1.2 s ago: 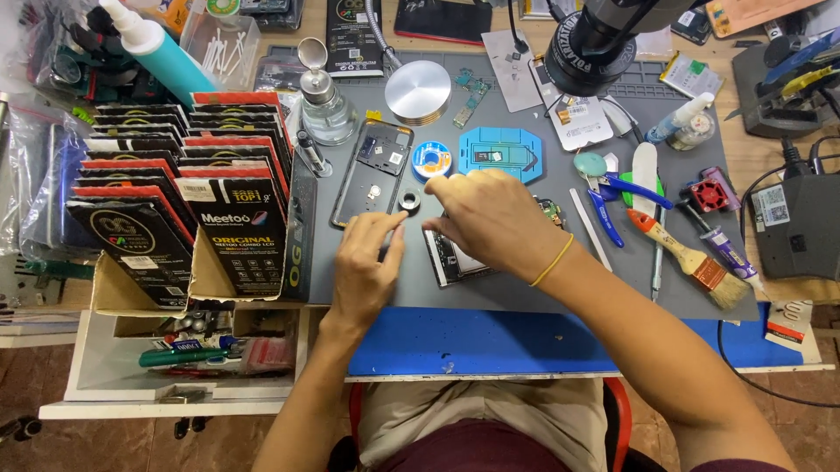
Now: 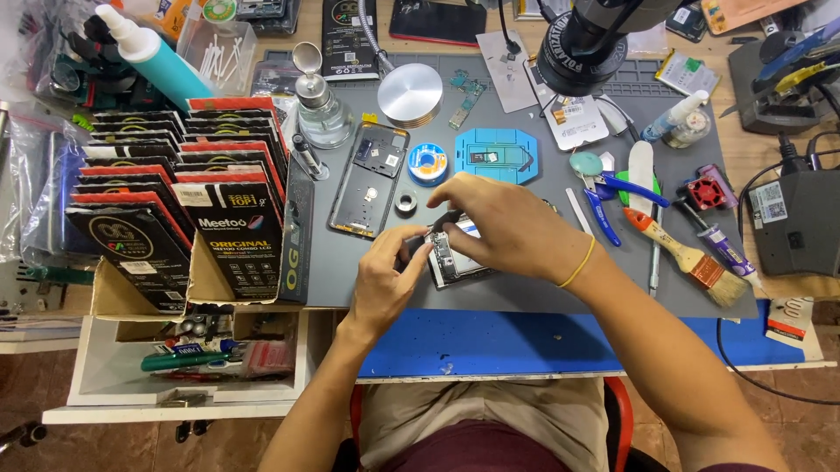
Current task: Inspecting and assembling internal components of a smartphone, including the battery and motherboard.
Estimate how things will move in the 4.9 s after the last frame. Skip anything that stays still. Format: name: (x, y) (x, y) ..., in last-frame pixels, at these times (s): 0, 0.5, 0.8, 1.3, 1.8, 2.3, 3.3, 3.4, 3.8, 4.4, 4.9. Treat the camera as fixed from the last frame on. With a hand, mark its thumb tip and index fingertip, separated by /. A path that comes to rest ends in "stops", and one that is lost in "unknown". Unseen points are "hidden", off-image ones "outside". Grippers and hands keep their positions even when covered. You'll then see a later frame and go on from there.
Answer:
left hand: (429, 246)/(427, 227) (369, 218)/(369, 206) (380, 221)/(382, 214) (451, 280)/(428, 237) (451, 283)/(436, 221) (434, 253)/(433, 246) (455, 282)/(442, 229) (446, 282)/(434, 240) (453, 283)/(444, 227) (448, 271)/(442, 242) (374, 220)/(377, 206)
right hand: (453, 229)/(435, 203) (462, 230)/(452, 213) (459, 229)/(450, 211) (453, 253)/(423, 236) (450, 251)/(425, 211) (461, 237)/(441, 205) (443, 250)/(451, 243) (449, 268)/(434, 247) (443, 248)/(439, 225) (457, 242)/(446, 215) (468, 258)/(456, 230)

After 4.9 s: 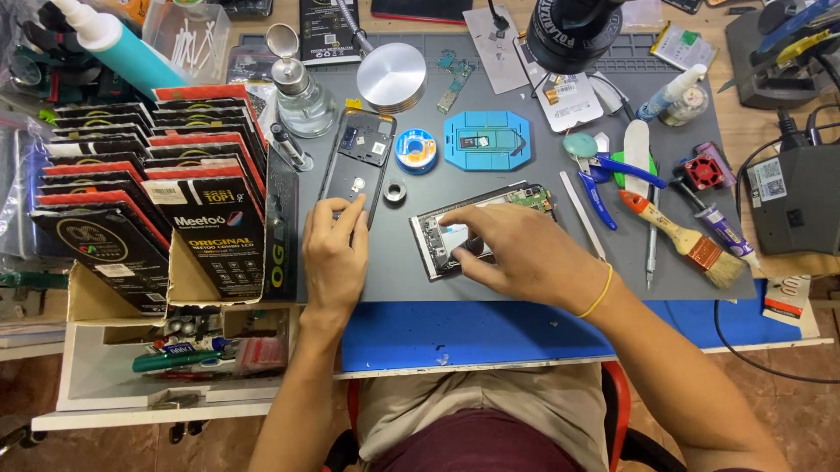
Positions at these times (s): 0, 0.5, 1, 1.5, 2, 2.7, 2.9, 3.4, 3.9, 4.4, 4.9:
left hand: (361, 212)/(363, 198) (443, 277)/(437, 240) (441, 275)/(435, 242) (443, 277)/(439, 244) (441, 275)/(439, 246) (428, 247)/(435, 237) (428, 248)/(435, 238) (432, 250)/(439, 242) (431, 251)/(438, 242) (439, 253)/(440, 250) (440, 249)/(438, 253)
right hand: (459, 249)/(445, 221) (456, 267)/(438, 240) (450, 270)/(424, 245) (438, 277)/(431, 233) (459, 246)/(449, 220) (467, 236)/(457, 210) (469, 235)/(458, 209) (467, 237)/(455, 212) (464, 237)/(451, 211) (467, 234)/(452, 208) (490, 240)/(479, 210)

